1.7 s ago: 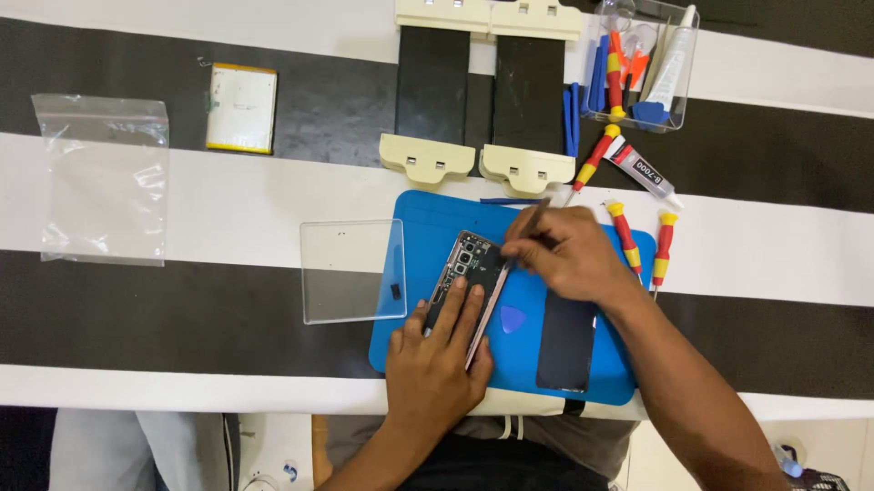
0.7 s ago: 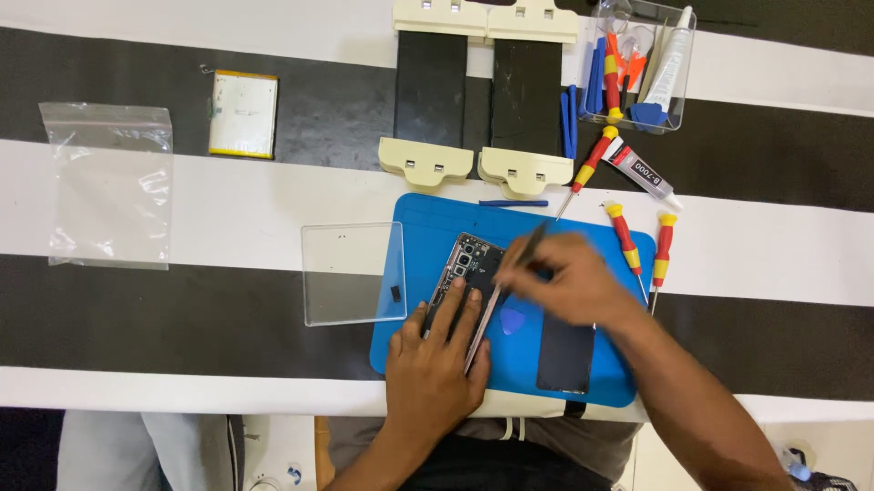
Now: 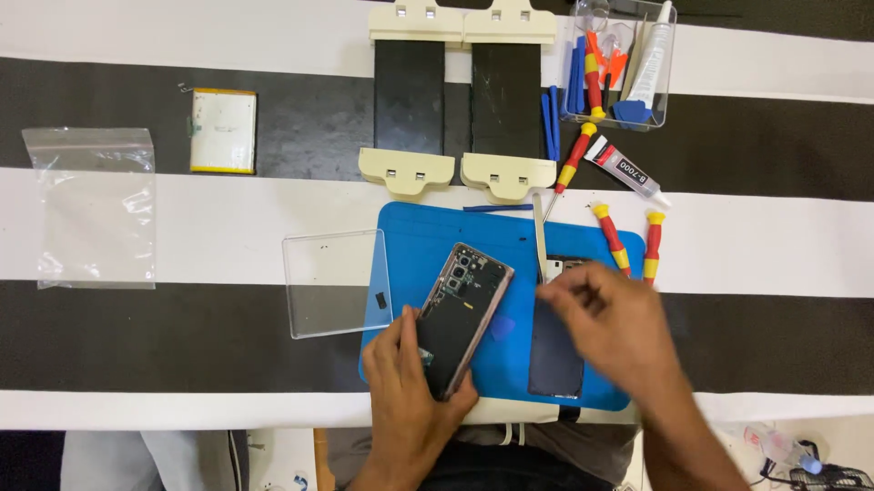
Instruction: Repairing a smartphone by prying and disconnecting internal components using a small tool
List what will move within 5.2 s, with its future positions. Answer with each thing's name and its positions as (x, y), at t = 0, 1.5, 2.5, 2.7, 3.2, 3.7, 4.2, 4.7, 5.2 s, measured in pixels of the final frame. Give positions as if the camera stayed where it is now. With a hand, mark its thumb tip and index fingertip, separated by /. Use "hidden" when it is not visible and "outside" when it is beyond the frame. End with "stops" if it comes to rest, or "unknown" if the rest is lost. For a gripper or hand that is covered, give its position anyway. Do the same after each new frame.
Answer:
opened bronze smartphone: (457, 318) (471, 346) (455, 330) (464, 331) (475, 332) (467, 331) (477, 306) (467, 250) (467, 254)
left hand: (465, 368)/(406, 311) (466, 360)/(474, 332) (460, 357)/(459, 344) (467, 360)/(461, 347) (478, 370)/(469, 362) (471, 368)/(462, 354) (476, 339)/(470, 326) (463, 266)/(469, 269) (457, 268)/(467, 265)
right hand: (545, 295)/(552, 292) (506, 326)/(507, 302) (497, 326)/(498, 302) (500, 311)/(502, 310) (510, 309)/(526, 328) (504, 332)/(524, 347) (520, 267)/(535, 283) (503, 262)/(515, 268) (501, 270)/(512, 276)

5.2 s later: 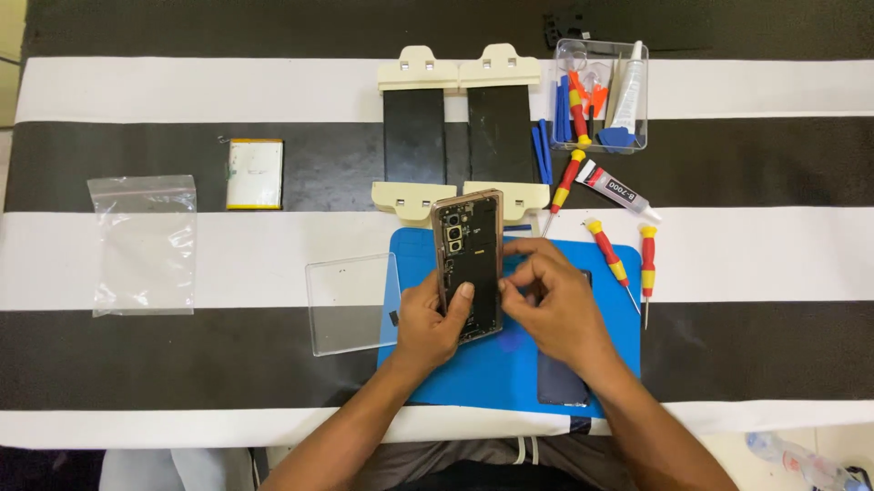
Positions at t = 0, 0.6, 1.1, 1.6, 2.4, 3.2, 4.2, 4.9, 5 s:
opened bronze smartphone: (470, 269) (466, 265) (462, 263) (474, 270) (459, 260) (454, 259) (459, 268) (467, 268) (467, 268)
metal tweezers: (535, 230) (535, 230) (535, 230) (535, 230) (535, 230) (535, 230) (565, 197) (523, 217) (522, 218)
phone back cover: (563, 355) (563, 355) (563, 355) (563, 355) (563, 355) (563, 355) (555, 318) (551, 330) (551, 330)
left hand: (462, 282)/(471, 280) (459, 281)/(471, 283) (460, 274)/(471, 275) (465, 290)/(475, 293) (449, 275)/(461, 265) (446, 274)/(459, 271) (471, 266)/(471, 253) (472, 261)/(471, 265) (473, 261)/(473, 267)
right hand: (501, 282)/(512, 287) (504, 298)/(513, 308) (500, 294)/(513, 303) (533, 213)/(529, 210) (507, 267)/(502, 246) (568, 225)/(553, 245) (563, 234)/(559, 214) (505, 227)/(509, 226) (505, 229)/(506, 229)

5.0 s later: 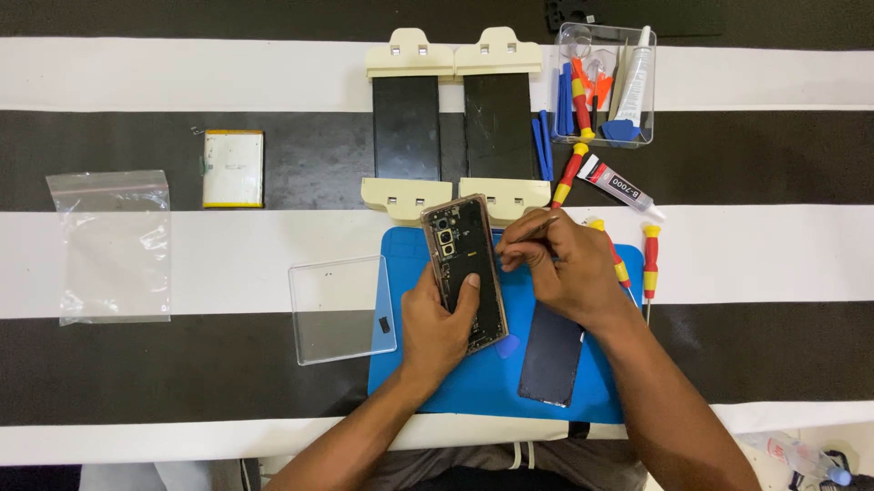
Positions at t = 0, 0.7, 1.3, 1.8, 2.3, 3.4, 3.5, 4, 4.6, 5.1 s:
metal tweezers: (531, 236) (518, 243) (516, 254) (511, 262) (515, 254) (546, 270) (530, 269) (501, 256) (496, 270) (489, 276)
left hand: (471, 268)/(471, 274) (470, 268)/(470, 273) (472, 269)/(469, 277) (469, 266)/(470, 273) (470, 266)/(472, 272) (470, 293)/(468, 287) (469, 292)/(466, 289) (473, 281)/(470, 278) (471, 288)/(469, 278) (470, 290)/(469, 281)
right hand: (506, 237)/(507, 236) (497, 255)/(507, 264) (503, 269)/(504, 273) (504, 276)/(503, 280) (502, 277)/(499, 271) (522, 259)/(543, 280) (507, 251)/(525, 282) (489, 232)/(498, 267) (479, 239)/(490, 274) (468, 248)/(482, 280)

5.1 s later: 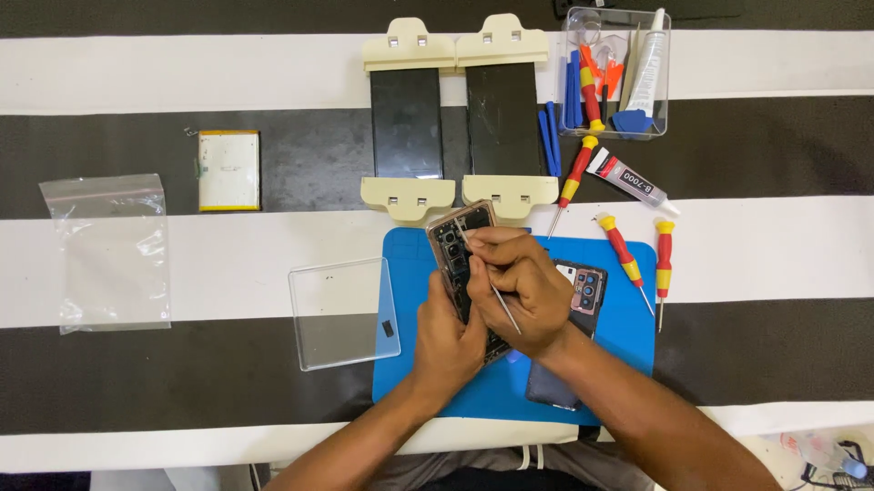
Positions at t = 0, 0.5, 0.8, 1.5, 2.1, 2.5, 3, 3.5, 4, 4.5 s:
metal tweezers: (494, 286) (495, 283) (497, 281) (509, 268) (516, 256) (502, 270) (521, 239) (532, 245) (609, 209) (591, 214)
right hand: (472, 253)/(487, 285) (475, 252)/(488, 282) (480, 252)/(491, 279) (482, 238)/(505, 272) (495, 235)/(523, 261) (474, 246)/(498, 269) (500, 220)/(525, 245) (515, 222)/(543, 248) (581, 207)/(602, 208) (556, 216)/(576, 215)

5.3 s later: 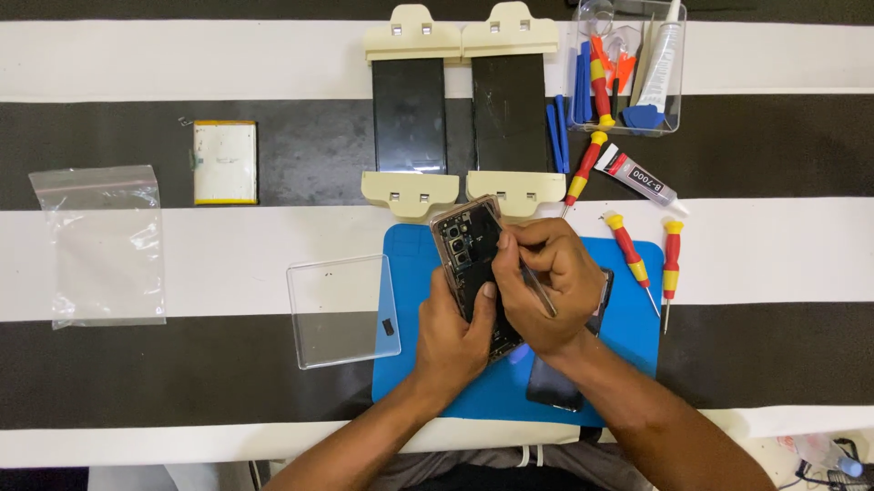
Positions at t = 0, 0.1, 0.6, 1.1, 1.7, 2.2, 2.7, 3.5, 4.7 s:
opened bronze smartphone: (478, 280) (474, 280) (472, 282) (472, 283) (473, 286) (473, 285) (479, 287) (479, 295) (495, 322)
metal tweezers: (526, 270) (520, 270) (501, 273) (484, 280) (492, 278) (491, 284) (623, 205) (552, 260) (552, 260)
red and yellow screwdriver: (671, 267) (671, 267) (671, 267) (671, 267) (671, 267) (671, 267) (671, 267) (671, 267) (647, 285)
left hand: (479, 281)/(472, 276) (478, 282)/(469, 277) (478, 289)/(471, 275) (476, 297)/(472, 281) (475, 291)/(471, 280) (479, 284)/(476, 284) (476, 282)/(477, 273) (487, 297)/(481, 260) (445, 268)/(508, 243)
right hand: (505, 229)/(519, 275) (499, 229)/(516, 274) (484, 240)/(499, 283) (466, 258)/(491, 297) (473, 259)/(493, 296) (469, 262)/(488, 296) (592, 202)/(603, 193) (683, 298)/(686, 299) (629, 256)/(649, 261)

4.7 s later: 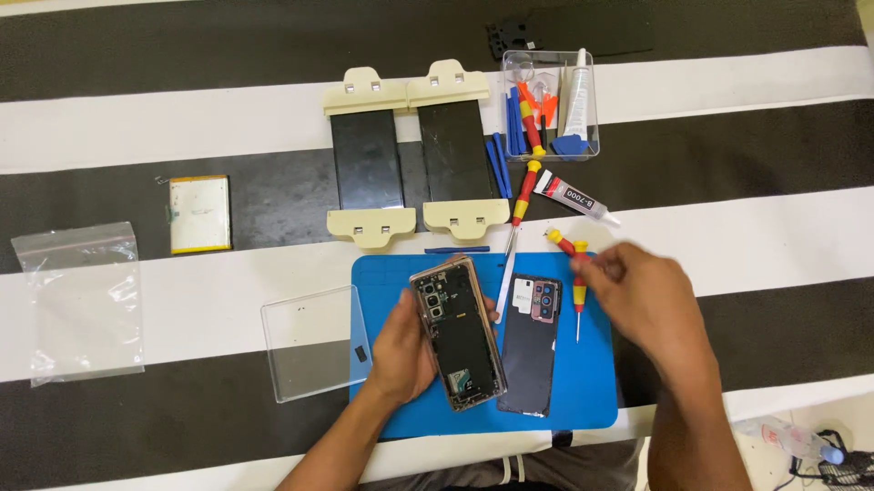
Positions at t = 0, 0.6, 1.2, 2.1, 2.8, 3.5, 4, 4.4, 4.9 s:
small black screwdriver: (544, 131) (544, 131) (544, 131) (544, 129) (567, 167) (492, 284) (491, 283) (488, 280) (480, 281)
left hand: (407, 288)/(465, 261) (421, 282)/(461, 264) (424, 288)/(461, 263) (420, 282)/(462, 267) (439, 284)/(453, 263) (456, 288)/(450, 267) stops
right hand: (573, 263)/(593, 267) (510, 197)/(521, 177) (544, 178)/(552, 177) (534, 134)/(551, 122) (558, 178)/(551, 173) (494, 285)/(487, 275) (490, 282)/(487, 277) (489, 278)/(486, 275) (481, 276)/(476, 274)

